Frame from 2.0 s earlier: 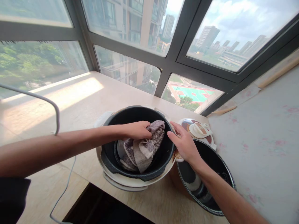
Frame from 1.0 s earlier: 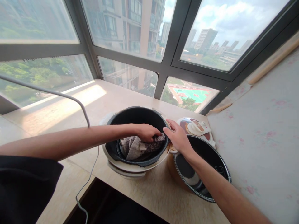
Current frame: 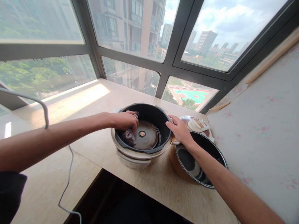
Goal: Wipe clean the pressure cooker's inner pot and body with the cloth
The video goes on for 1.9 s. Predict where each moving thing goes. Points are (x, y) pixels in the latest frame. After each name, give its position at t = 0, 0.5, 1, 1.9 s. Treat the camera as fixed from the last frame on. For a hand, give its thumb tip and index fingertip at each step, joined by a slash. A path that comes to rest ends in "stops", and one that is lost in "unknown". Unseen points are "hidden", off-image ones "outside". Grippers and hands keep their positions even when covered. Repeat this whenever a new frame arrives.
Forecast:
gray-purple patterned cloth: (129, 132) (132, 132) (145, 136) (162, 134)
left hand: (126, 126)/(131, 136) (123, 129)/(134, 133) (138, 139)/(135, 134) (160, 148)/(152, 139)

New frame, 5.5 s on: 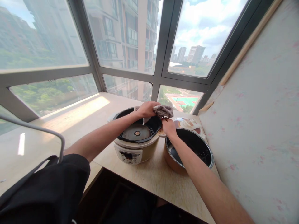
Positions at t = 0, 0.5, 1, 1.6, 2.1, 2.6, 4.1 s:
gray-purple patterned cloth: (163, 112) (162, 121) (132, 134) (109, 109) (95, 104) (105, 112) (103, 118)
left hand: (157, 113)/(161, 110) (156, 129)/(158, 123) (126, 137)/(134, 126) (114, 114)/(111, 108) (103, 106)/(97, 102) (108, 120)/(110, 109) (111, 117)/(109, 115)

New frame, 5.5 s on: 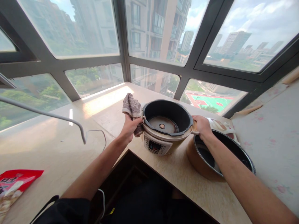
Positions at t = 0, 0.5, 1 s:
gray-purple patterned cloth: (133, 111) (118, 100) (155, 100)
left hand: (144, 120)/(136, 110) (126, 109)/(121, 103) (151, 100)/(153, 99)

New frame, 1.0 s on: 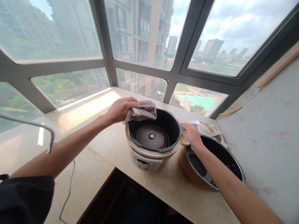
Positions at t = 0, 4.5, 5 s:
gray-purple patterned cloth: (142, 111) hidden (122, 148)

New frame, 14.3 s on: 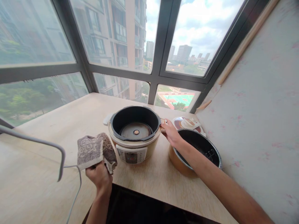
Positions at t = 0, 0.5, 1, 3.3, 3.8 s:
gray-purple patterned cloth: (97, 151) (148, 170) (243, 206) (265, 221) (265, 221)
black-lined inner pot: (194, 153) (194, 153) (194, 153) (231, 155) (164, 97)
right hand: (160, 123)/(160, 121) (187, 161)/(181, 148) (226, 220)/(207, 184) outside/(270, 137) unknown

